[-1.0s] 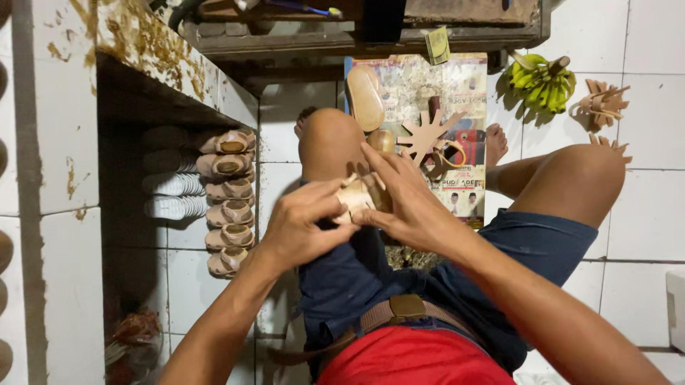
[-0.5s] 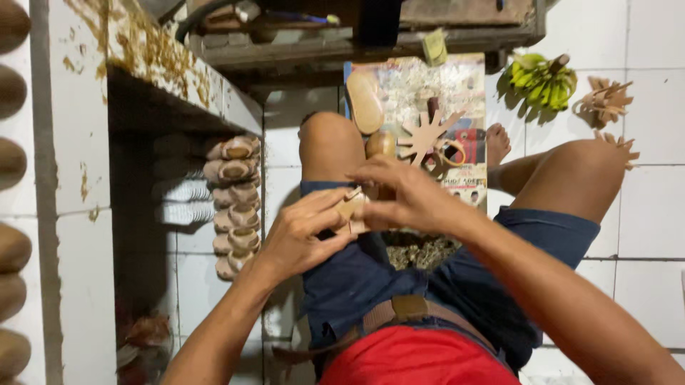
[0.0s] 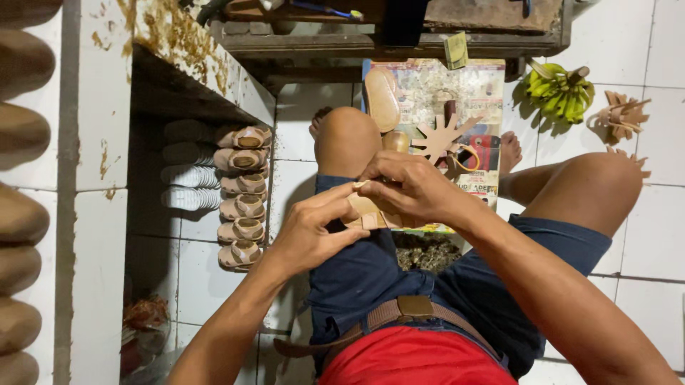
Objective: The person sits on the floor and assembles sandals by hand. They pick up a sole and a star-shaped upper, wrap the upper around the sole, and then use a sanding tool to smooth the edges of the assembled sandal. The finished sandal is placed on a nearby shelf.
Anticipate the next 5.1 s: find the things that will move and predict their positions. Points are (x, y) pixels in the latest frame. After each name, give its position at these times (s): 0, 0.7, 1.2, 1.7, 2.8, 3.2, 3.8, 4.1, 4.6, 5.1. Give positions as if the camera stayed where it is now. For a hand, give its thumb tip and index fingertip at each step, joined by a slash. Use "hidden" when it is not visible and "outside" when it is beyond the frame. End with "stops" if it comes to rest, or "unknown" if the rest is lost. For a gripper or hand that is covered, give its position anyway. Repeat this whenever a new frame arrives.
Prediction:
beige sandal on a wooden last: (366, 210) (404, 181) (424, 194) (439, 213) (375, 207) (373, 210) (417, 169) (419, 171) (386, 172) (409, 181)
left hand: (362, 234)/(349, 221) (373, 212)/(415, 197) (381, 221)/(424, 219) (399, 229)/(389, 216) (370, 224)/(369, 209) (372, 230)/(374, 197) (409, 204)/(407, 155) (425, 201)/(421, 155) (354, 146)/(399, 145) (371, 177)/(371, 144)
right hand: (366, 188)/(364, 177) (388, 135)/(386, 154) (413, 159)/(416, 163) (441, 203)/(431, 161) (388, 210)/(374, 192) (380, 205)/(367, 182) (438, 194)/(417, 164) (432, 195)/(430, 159) (458, 204)/(448, 183) (425, 229)/(465, 171)

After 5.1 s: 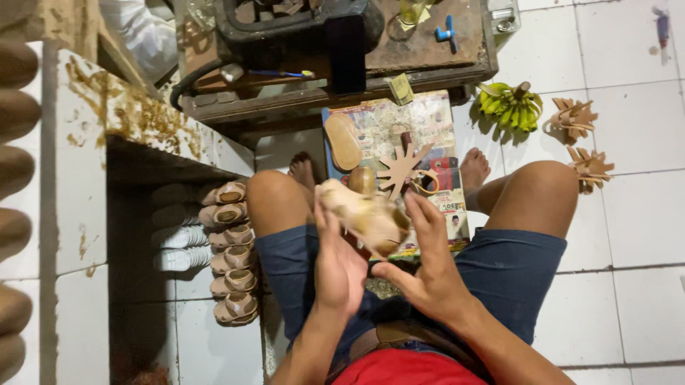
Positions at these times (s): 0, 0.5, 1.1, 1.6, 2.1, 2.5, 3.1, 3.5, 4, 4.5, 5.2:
beige sandal on a wooden last: (363, 217) (395, 265) (392, 324) (410, 322) (322, 279) (277, 290) (290, 275) (280, 233) (301, 201) (304, 203) (304, 205)
flat star-shaped leather upper: (401, 168) (401, 168) (401, 168) (401, 168) (401, 168) (401, 168) (404, 200) (397, 200) stops
hand tool with dark red handle: (406, 141) (406, 141) (406, 141) (406, 141) (406, 141) (406, 141) (406, 141) (449, 103) (314, 222) (320, 223) (326, 227)
left hand: (326, 219)/(326, 188) (389, 265)/(384, 233) (387, 304)/(395, 294) (419, 307)/(409, 301) (320, 287)/(330, 254) (248, 303)/(260, 264) (272, 276)/(275, 237) (252, 224)/(263, 197) (296, 184)/(287, 159) (301, 187)/(294, 162) (299, 185)/(295, 161)
right hand: (384, 259)/(407, 202) (411, 262)/(404, 236) (410, 307)/(389, 274) (428, 311)/(421, 296) (407, 250)/(397, 240) (403, 217)/(412, 214) (412, 217)/(422, 208) (439, 106)/(448, 98) (339, 231)/(325, 211) (349, 228)/(333, 209) (352, 235)/(340, 215)

